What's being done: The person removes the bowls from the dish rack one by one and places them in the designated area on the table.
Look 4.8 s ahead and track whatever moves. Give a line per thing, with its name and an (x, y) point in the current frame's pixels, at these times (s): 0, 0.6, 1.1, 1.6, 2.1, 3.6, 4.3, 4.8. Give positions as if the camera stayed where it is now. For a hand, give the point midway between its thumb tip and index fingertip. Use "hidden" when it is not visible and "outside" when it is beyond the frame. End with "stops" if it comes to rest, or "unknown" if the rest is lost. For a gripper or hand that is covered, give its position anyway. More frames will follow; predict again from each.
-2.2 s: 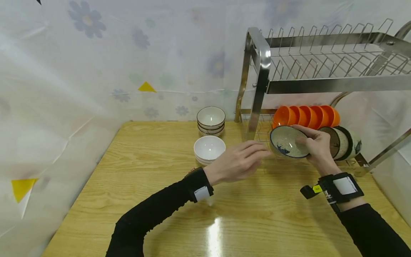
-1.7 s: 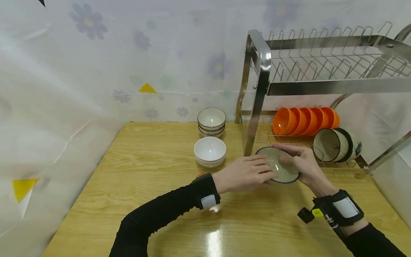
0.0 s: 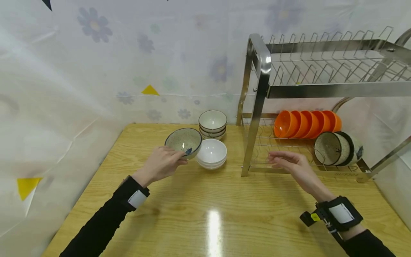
green ceramic bowl with dark rim: (184, 143) (177, 129) (179, 126) (183, 128) stops
left hand: (186, 162) (182, 141) (187, 135) (190, 137) stops
right hand: (274, 156) (273, 142) (268, 136) (266, 135) (268, 136) (331, 135) (330, 142) (329, 139)

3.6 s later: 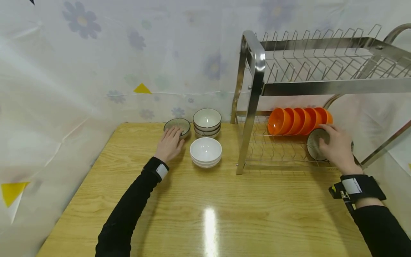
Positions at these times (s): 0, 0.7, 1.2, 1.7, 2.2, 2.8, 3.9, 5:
green ceramic bowl with dark rim: (320, 145) (318, 144) (317, 142) (317, 140) (313, 136) (308, 137) (259, 133) (232, 127)
right hand: (323, 132) (322, 139) (321, 136) (320, 133) (320, 130) (322, 134) (268, 131) (244, 117)

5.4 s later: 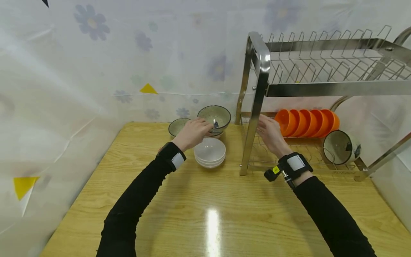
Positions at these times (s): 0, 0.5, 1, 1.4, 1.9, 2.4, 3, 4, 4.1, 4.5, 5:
green ceramic bowl with dark rim: (214, 119) (191, 113) (181, 112) (181, 118) (182, 121) stops
left hand: (212, 132) (194, 127) (185, 125) (186, 129) (188, 132) (189, 134) (189, 134) (191, 130) (191, 130) (192, 132) (190, 133)
right hand: (256, 113) (263, 117) (265, 118) (264, 119) (265, 121) (263, 122) (263, 124) (273, 126) (278, 127) (309, 125) (339, 127)

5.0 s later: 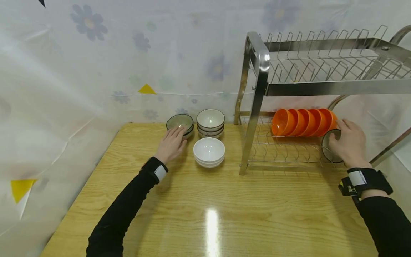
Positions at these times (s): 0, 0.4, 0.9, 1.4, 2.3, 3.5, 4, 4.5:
green ceramic bowl with dark rim: (335, 146) (336, 146) (336, 146) (336, 146) (337, 144) hidden (308, 135) (288, 133)
left hand: (188, 134) (188, 135) (187, 136) (187, 137) (187, 137) (188, 136) (189, 136) (197, 133)
right hand: (337, 126) (344, 129) (346, 132) stops

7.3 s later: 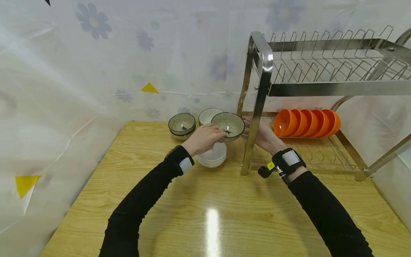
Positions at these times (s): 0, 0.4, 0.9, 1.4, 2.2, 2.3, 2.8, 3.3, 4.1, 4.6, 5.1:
green ceramic bowl with dark rim: (228, 126) (209, 117) (190, 112) (182, 113) (183, 118) stops
left hand: (224, 139) (209, 131) (192, 124) (187, 125) (188, 130) (188, 131) (188, 131) (195, 126) (199, 132) stops

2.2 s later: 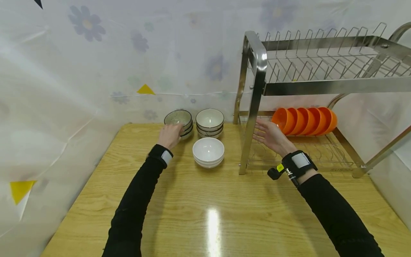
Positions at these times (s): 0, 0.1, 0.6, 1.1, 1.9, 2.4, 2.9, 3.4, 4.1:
left hand: (184, 132) (184, 132) (184, 133) (191, 128) (195, 133) stops
right hand: (257, 119) (257, 119) (256, 120) (265, 119) (281, 116) (282, 118) (283, 119) (282, 116) (279, 109)

